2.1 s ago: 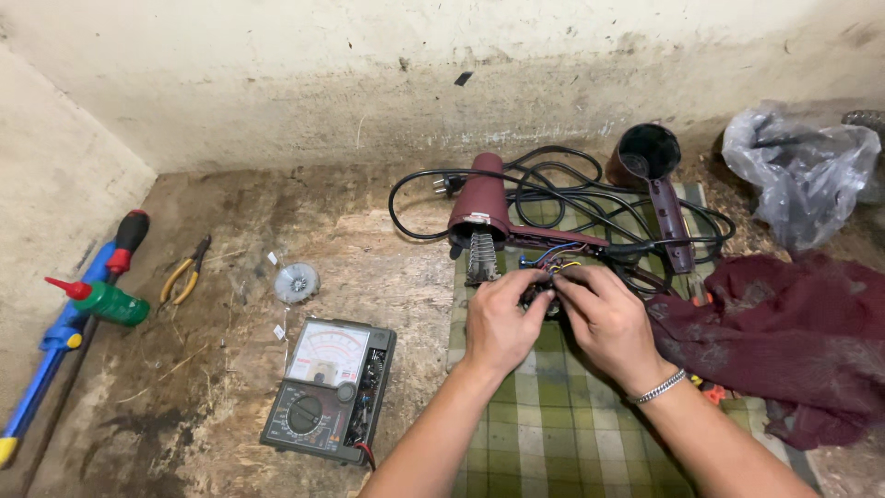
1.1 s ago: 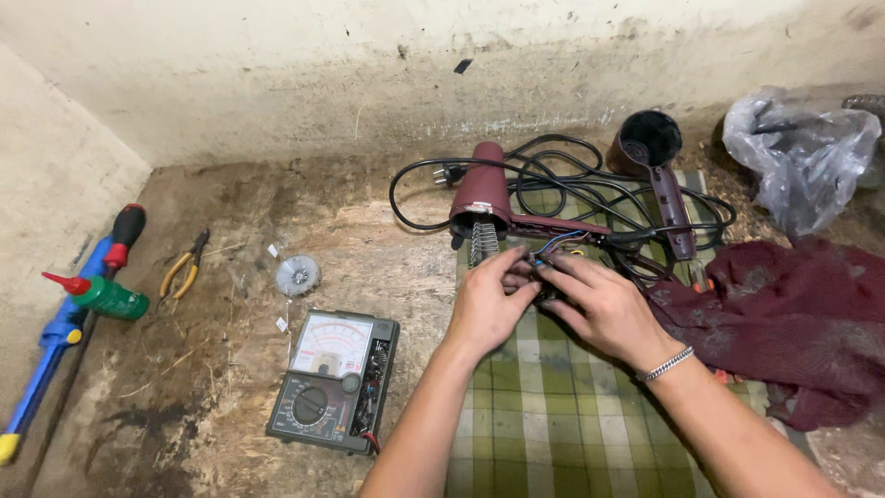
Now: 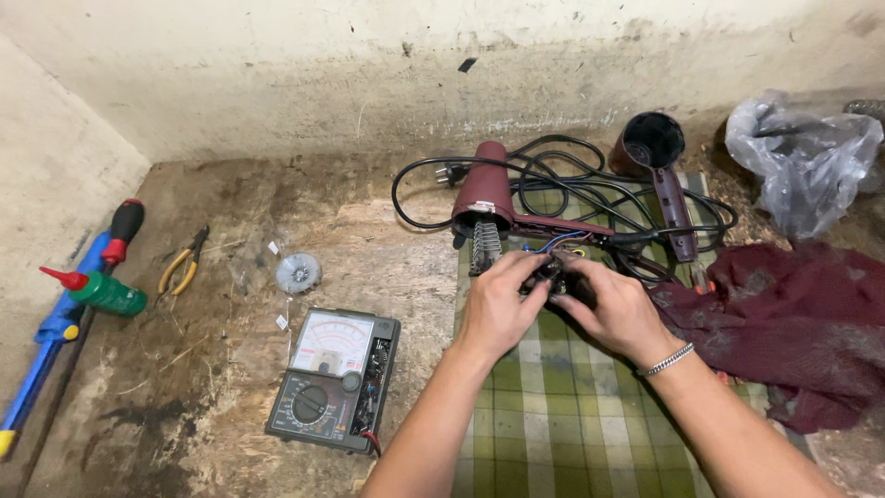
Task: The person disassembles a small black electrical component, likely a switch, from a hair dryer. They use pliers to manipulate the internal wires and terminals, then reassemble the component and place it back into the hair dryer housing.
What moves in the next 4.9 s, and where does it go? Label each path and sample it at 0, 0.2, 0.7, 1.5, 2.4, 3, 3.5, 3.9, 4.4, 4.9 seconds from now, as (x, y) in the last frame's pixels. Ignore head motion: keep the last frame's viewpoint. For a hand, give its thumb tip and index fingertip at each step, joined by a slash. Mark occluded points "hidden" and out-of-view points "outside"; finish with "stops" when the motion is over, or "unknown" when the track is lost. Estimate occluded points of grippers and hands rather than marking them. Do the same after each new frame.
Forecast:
left hand: (545, 283)/(548, 260) (545, 283)/(549, 258) (543, 275)/(544, 261) (547, 273)/(546, 266) (562, 285)/(551, 266) (554, 292)/(546, 267) (552, 292)/(553, 273) (554, 291)/(554, 277) (562, 297)/(557, 287) (566, 311)/(554, 259)
right hand: (560, 298)/(564, 268) (557, 295)/(556, 265) (561, 296)/(558, 267) (568, 273)/(560, 262) (570, 274)/(562, 265) (572, 282)/(569, 268) (573, 271)/(567, 260) stops

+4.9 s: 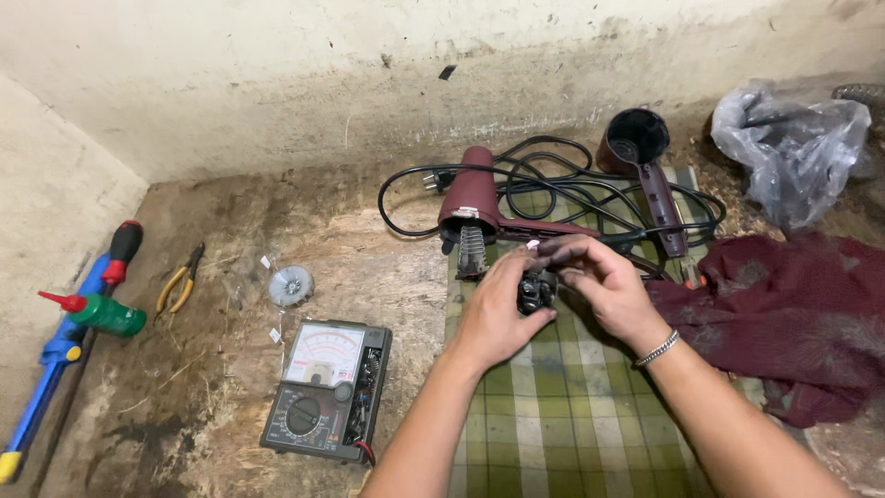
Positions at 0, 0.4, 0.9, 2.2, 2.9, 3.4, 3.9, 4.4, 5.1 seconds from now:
small black motor assembly with wires: (536, 290) (539, 287) (550, 276) (555, 285) (554, 285) (553, 286) (553, 285) (548, 283) (546, 282)
left hand: (552, 312)/(538, 261) (544, 307)/(539, 267) (546, 295)/(534, 251) (548, 282)/(556, 272) (546, 278)/(550, 273) (546, 279)/(548, 274) (548, 280)/(549, 274) (555, 294)/(540, 259) (556, 296)/(543, 263)
right hand: (562, 274)/(553, 260) (549, 309)/(549, 255) (572, 286)/(555, 248) (570, 280)/(564, 277) (565, 285)/(561, 276) (562, 286)/(560, 275) (562, 278)/(561, 272) (568, 279)/(561, 273) (567, 283)/(560, 276)

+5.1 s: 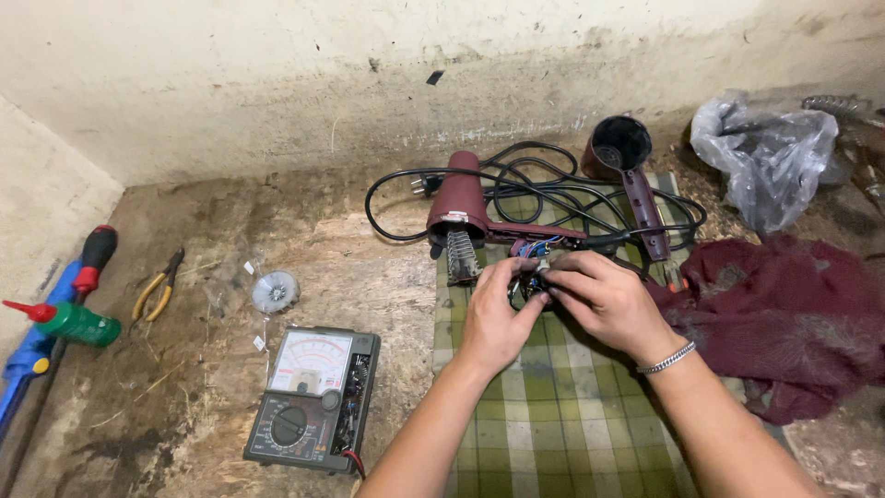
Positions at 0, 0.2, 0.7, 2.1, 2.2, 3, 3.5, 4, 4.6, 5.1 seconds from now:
small black motor assembly with wires: (534, 286) (534, 286) (535, 286) (542, 291) (545, 291) (550, 294) stops
maroon cloth: (772, 314) (772, 314) (772, 314) (772, 314) (772, 314) (772, 314) (772, 314) (817, 319) (834, 326) (862, 334)
orange and black utility knife: (675, 284) (675, 284) (675, 284) (675, 284) (675, 284) (675, 284) (675, 284) (675, 284) (675, 284) (710, 329)
left hand: (543, 300)/(530, 267) (544, 300)/(531, 267) (543, 299)/(529, 272) (537, 289)/(541, 282) (540, 288)/(545, 282) (541, 296)/(549, 283) (553, 301)/(555, 291) (555, 296)/(558, 285) (551, 296)/(555, 284) (548, 293)/(550, 281)
right hand: (554, 287)/(547, 280) (554, 288)/(549, 283) (554, 286)/(550, 284) (551, 286)/(547, 282) (551, 286)/(548, 282) (559, 291)/(559, 284) (568, 292)/(562, 289) (641, 295)/(646, 253) (862, 289)/(865, 265) (711, 321)/(716, 268)

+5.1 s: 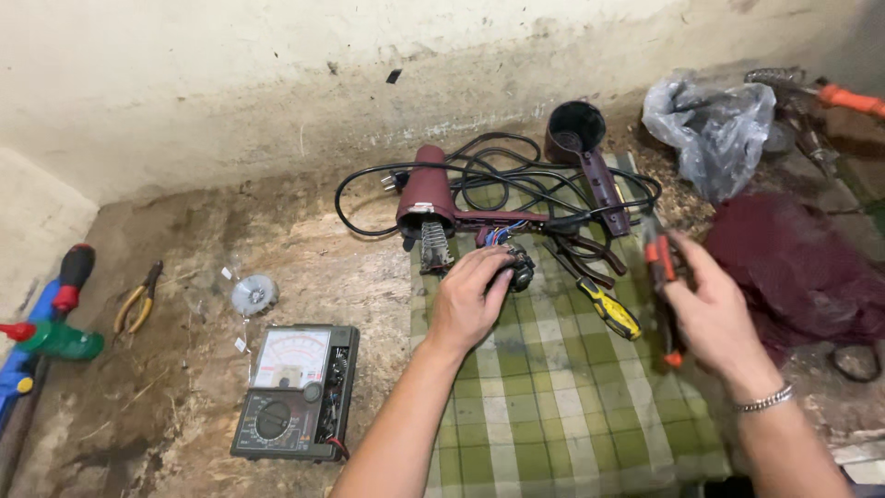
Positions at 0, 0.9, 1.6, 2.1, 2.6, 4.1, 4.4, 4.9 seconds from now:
orange and black utility knife: (662, 290) (560, 327) (561, 326) (560, 324) (560, 322) (635, 293) stops
right hand: (662, 282)/(665, 233) (547, 314)/(530, 270) (545, 308)/(533, 266) (544, 305)/(529, 266) (547, 307)/(531, 269) (527, 267)/(522, 255) stops

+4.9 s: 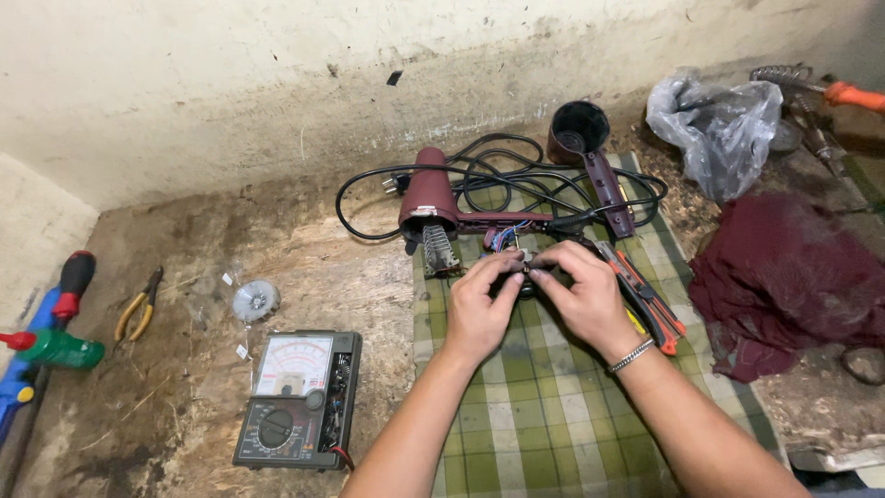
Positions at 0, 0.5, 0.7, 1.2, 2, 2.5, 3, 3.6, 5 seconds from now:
right hand: (534, 271)/(532, 263) (527, 282)/(525, 269) (526, 283)/(522, 271) (526, 285)/(523, 270) (540, 278)/(530, 276) (537, 277)/(527, 275) (542, 278)/(533, 279) (541, 279)/(534, 277) (572, 281)/(561, 262)

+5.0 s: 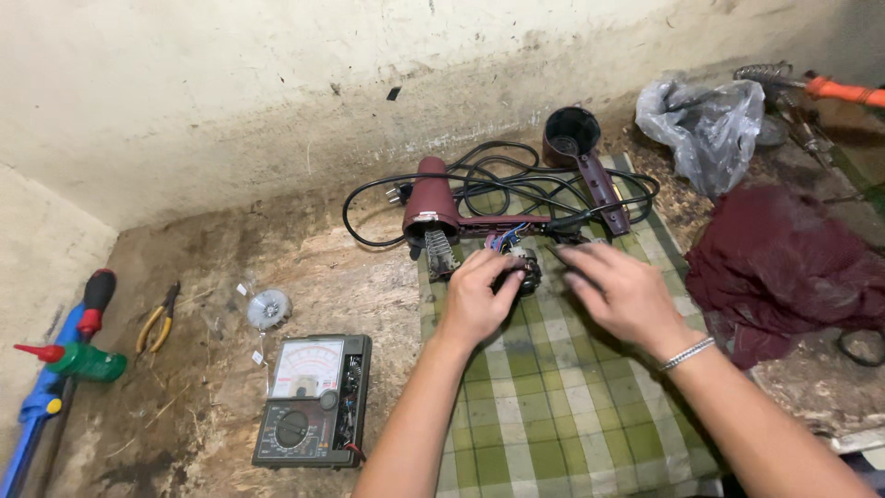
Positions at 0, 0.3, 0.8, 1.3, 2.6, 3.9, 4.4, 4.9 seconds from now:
orange and black utility knife: hidden (626, 274) (565, 286) (561, 287) (563, 279) (564, 281) (568, 281) (633, 258)
right hand: (570, 277)/(558, 259) (625, 286)/(620, 256) (570, 305)/(551, 278) (561, 305)/(545, 281) (572, 290)/(548, 274) (571, 294)/(546, 277) (574, 296)/(551, 277) (640, 269)/(624, 240)

